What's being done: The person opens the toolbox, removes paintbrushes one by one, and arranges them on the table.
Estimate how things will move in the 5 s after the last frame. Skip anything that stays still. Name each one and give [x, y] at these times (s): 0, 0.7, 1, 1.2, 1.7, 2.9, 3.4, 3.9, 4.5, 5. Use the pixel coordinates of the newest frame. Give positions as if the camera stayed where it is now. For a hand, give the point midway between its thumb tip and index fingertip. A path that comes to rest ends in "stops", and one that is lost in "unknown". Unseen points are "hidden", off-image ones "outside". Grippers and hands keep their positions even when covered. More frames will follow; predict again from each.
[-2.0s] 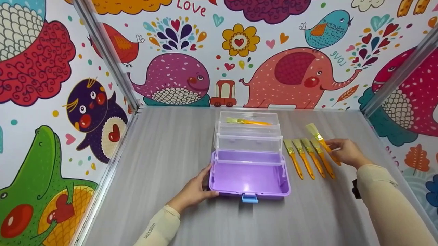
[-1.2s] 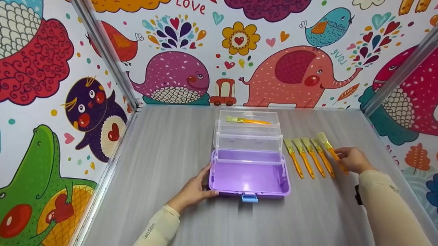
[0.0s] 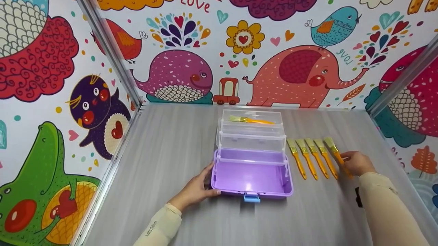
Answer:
right hand: [340, 166] [339, 167] [339, 167] [340, 166] [339, 166] [332, 151] [299, 127] [269, 120] [259, 119] [256, 122]

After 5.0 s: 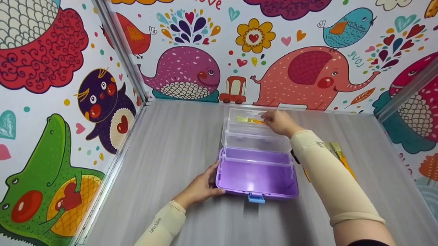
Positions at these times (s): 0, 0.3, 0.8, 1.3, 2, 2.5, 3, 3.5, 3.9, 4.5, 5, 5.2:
orange-handled paintbrush: [258, 121] [258, 122] [259, 122] [260, 122] [263, 114] [280, 113] [300, 128] [315, 139] [325, 148] [350, 158] [358, 161] [357, 162]
right hand: [263, 122] [263, 122] [264, 123] [263, 124] [267, 118] [285, 120] [302, 135] [317, 145] [326, 154] [350, 163] [358, 167] [357, 168]

